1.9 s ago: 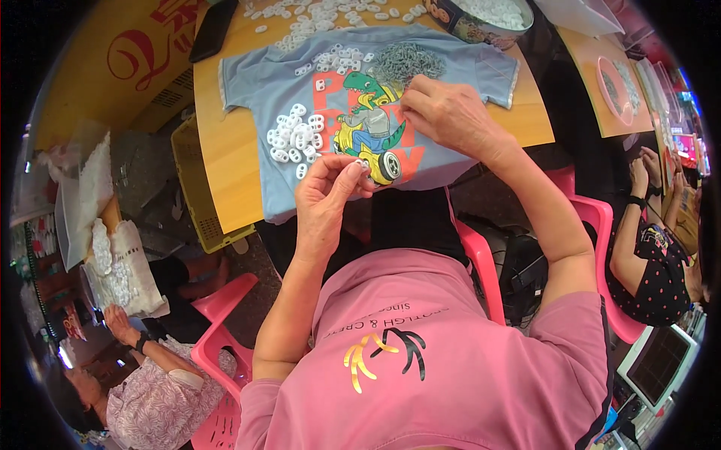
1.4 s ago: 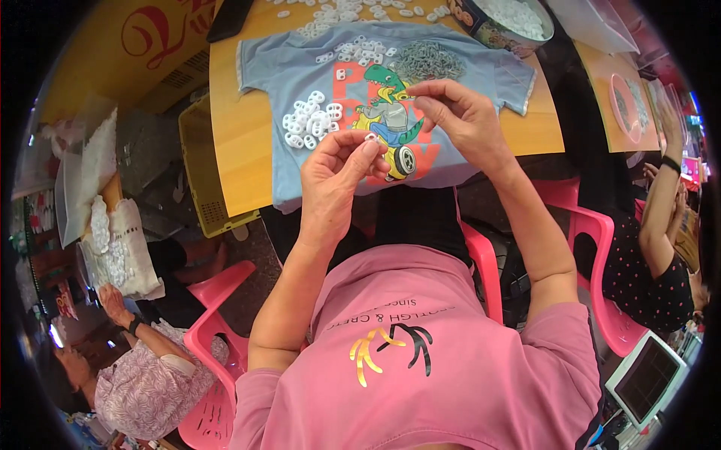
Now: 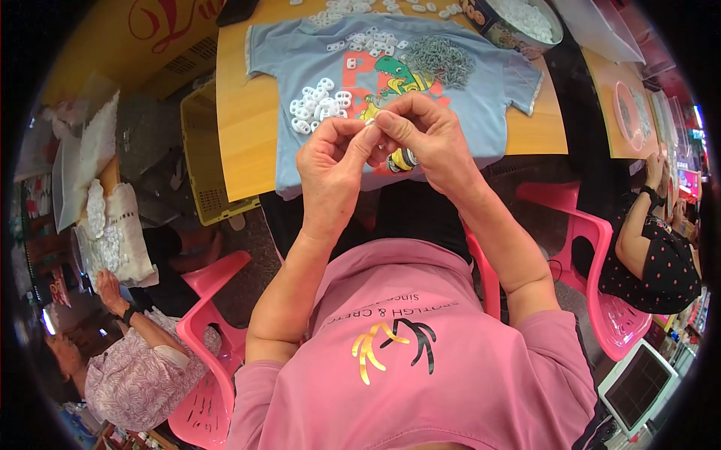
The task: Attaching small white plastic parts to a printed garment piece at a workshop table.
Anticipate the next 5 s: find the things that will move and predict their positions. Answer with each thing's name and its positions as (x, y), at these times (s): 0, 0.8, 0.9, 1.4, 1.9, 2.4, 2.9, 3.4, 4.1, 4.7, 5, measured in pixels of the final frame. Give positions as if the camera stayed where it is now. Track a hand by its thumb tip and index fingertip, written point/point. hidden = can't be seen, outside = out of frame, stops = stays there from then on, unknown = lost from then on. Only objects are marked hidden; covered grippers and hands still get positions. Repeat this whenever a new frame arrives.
small white plastic insert: (371, 123) (379, 134) (381, 140) (379, 143) (382, 149) (354, 171) (305, 161) (335, 136) (349, 128) (347, 129) hidden
white oval plastic shell: (337, 133) (337, 133) (337, 133) (337, 133) (337, 133) (337, 133) (336, 133) (354, 120) (357, 121) (348, 122) (336, 145)
small metal spring: (376, 119) (386, 136) (388, 141) (387, 145) (387, 149) hidden hidden hidden hidden hidden hidden
left hand: (374, 129)/(373, 131) (376, 137)/(378, 140) (378, 143)/(380, 146) (381, 145)/(380, 149) (379, 151)/(380, 155) (354, 175)/(356, 175) (303, 165)/(307, 162) (332, 141)/(336, 141) (349, 133)/(352, 136) (346, 137)/(348, 135) (332, 152)/(349, 128)
right hand: (388, 113)/(382, 119) (397, 135)/(406, 128) (398, 144)/(409, 137) (388, 150)/(400, 149) (393, 149)/(404, 145) (365, 169)/(374, 168) (341, 141)/(345, 128) (367, 114)/(358, 110) (369, 122)/(364, 107) (361, 125)/(354, 116) (352, 138)/(342, 105)

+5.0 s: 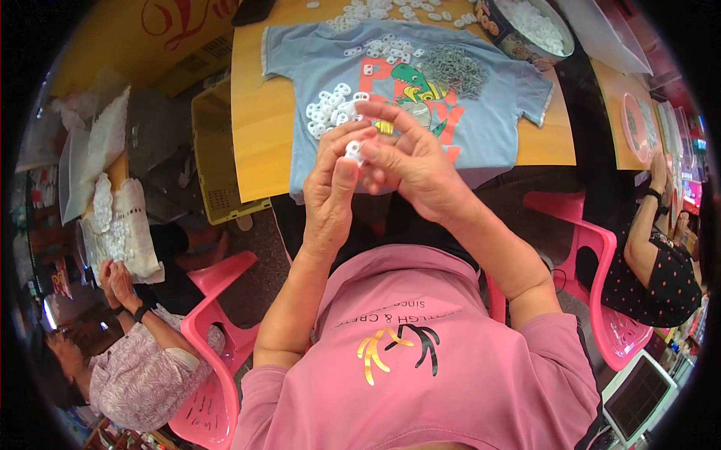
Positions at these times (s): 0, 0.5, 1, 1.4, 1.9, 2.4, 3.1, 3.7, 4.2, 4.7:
white oval plastic shell: (354, 151) (327, 160) hidden hidden hidden hidden hidden hidden hidden hidden
small white plastic insert: (368, 70) (368, 70) (368, 70) (378, 102) (390, 148) (401, 157) stops
left hand: (350, 158)/(366, 134) (328, 166)/(354, 146) (213, 140)/(189, 133) (284, 133)/(281, 116) (385, 150)/(390, 144) (396, 156)/(400, 153) stops
right hand: (371, 144)/(359, 111) (343, 159)/(335, 113) (376, 67)/(380, 60) (364, 68)/(367, 64) (403, 152)/(400, 143) (479, 110)/(480, 104) (460, 103)/(458, 95) (456, 105)/(456, 96) (450, 111)/(457, 107) (447, 115)/(449, 110)

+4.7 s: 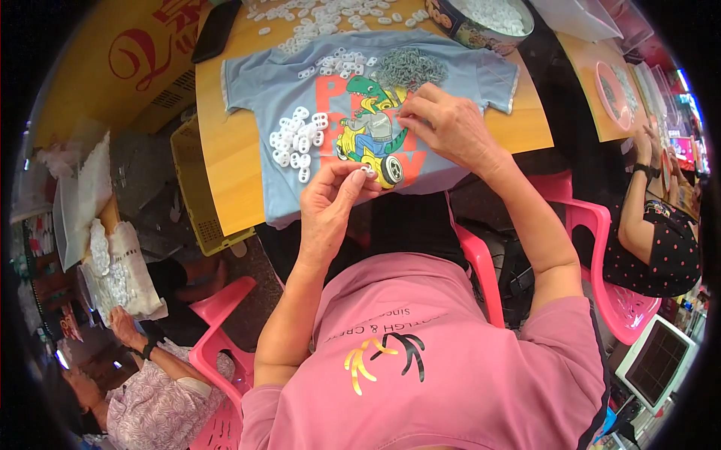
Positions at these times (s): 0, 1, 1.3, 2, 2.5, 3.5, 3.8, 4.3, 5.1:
small white plastic insert: (368, 171) (369, 171) (369, 169) (371, 170) (367, 167) (362, 156) (361, 154) (360, 157) (333, 145)
small metal spring: hidden hidden hidden hidden (384, 107) (359, 150) (359, 150) (356, 152) (339, 142)
left hand: (359, 172)/(366, 167) (359, 173)/(366, 168) (359, 173)/(366, 168) (359, 173)/(366, 168) (356, 168)/(363, 167) (355, 165)/(355, 158) (354, 163)/(352, 158) (353, 164)/(353, 161) (325, 151)/(329, 150)
right hand: (409, 119)/(410, 114) (398, 107)/(402, 99) (399, 111)/(407, 102) (405, 105)/(410, 100) (395, 109)/(399, 100) (367, 144)/(361, 152) (365, 144)/(363, 151) (360, 147)/(361, 153) (347, 143)/(344, 138)

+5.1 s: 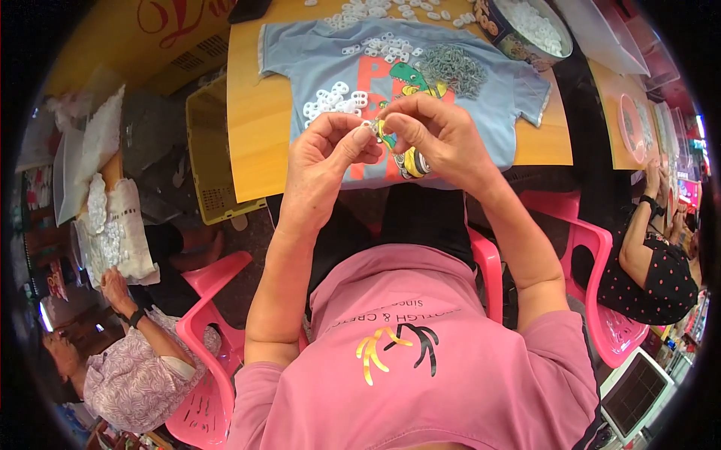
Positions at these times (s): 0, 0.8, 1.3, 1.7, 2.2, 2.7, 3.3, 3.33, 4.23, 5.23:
small white plastic insert: (367, 125) (378, 191) (350, 184) (308, 179) (346, 156) (367, 149) (373, 132) (373, 132) (375, 130) hidden
white oval plastic shell: (335, 150) (335, 150) (335, 150) (348, 142) (370, 129) (390, 136) (392, 119) (392, 120) (380, 125) (350, 146)
small metal spring: (381, 121) (383, 193) hidden hidden hidden hidden hidden hidden hidden hidden
left hand: (367, 128)/(367, 128) (373, 195)/(375, 191) (346, 186)/(349, 185) (305, 181)/(308, 181) (341, 161)/(344, 154) (360, 152)/(363, 145) (372, 135)/(372, 135) (372, 134)/(371, 135) (372, 135)/(373, 138) (351, 154)/(377, 140)
right hand: (389, 123)/(385, 118) (391, 193)/(398, 190) (368, 179)/(373, 176) (356, 150)/(340, 143) (384, 131)/(376, 123) (395, 144)/(386, 129) (406, 124)/(391, 113) (406, 124)/(391, 112) (391, 133)/(383, 119) (373, 146)/(365, 101)

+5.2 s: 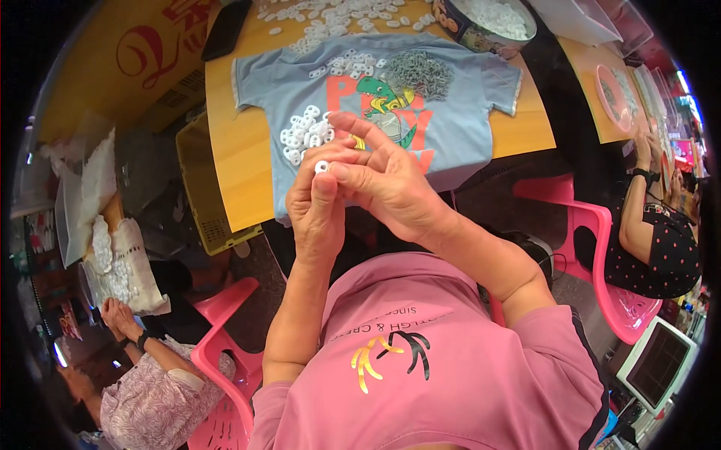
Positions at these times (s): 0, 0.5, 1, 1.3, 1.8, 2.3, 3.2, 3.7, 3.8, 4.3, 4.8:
white oval plastic shell: (322, 168) (326, 165) (204, 150) hidden hidden hidden hidden hidden hidden hidden hidden
small white plastic insert: hidden hidden hidden hidden hidden hidden (356, 136) (377, 149) (381, 153) (375, 149) (373, 148)
left hand: (323, 175)/(348, 158) (331, 171)/(354, 158) (215, 144)/(214, 133) (194, 158)/(171, 154) (293, 171)/(288, 155) (341, 176)/(342, 162) (345, 151)/(351, 139) (373, 154)/(374, 148) (376, 159)/(377, 152) (368, 148)/(371, 145) (368, 150)/(369, 145)
right hand: (342, 165)/(334, 122) (351, 165)/(334, 122) (404, 130)/(397, 120) (443, 111)/(442, 103) (427, 113)/(433, 109) (369, 78)/(368, 72) (361, 131)/(358, 131) (385, 149)/(378, 135) (389, 151)/(383, 138) (435, 122)/(437, 116) (445, 115)/(449, 110)

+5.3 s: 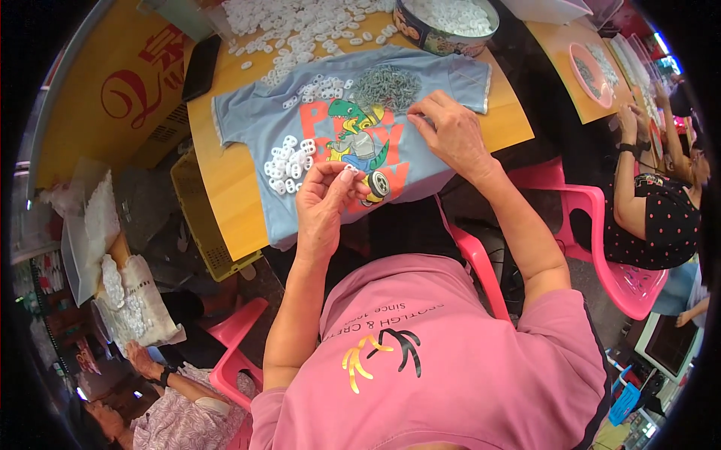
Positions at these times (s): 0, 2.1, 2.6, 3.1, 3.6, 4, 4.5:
small white plastic insert: (351, 169) (351, 168) (354, 167) (349, 164) (342, 165) (336, 165) (332, 169)
small metal spring: hidden hidden (405, 135) (392, 124) (347, 159) (344, 162) (339, 163)
left hand: (346, 172)/(347, 166) (345, 170)/(348, 165) (346, 169)/(348, 165) (345, 166)/(347, 163) (336, 171)/(339, 167) (334, 172)/(337, 168) (332, 175)/(330, 171)
right hand: (415, 119)/(418, 114) (415, 137)/(420, 129) (414, 140)/(416, 134) (404, 128)/(396, 116) (356, 156)/(348, 157) (353, 157)/(346, 156) (346, 159)/(340, 158)

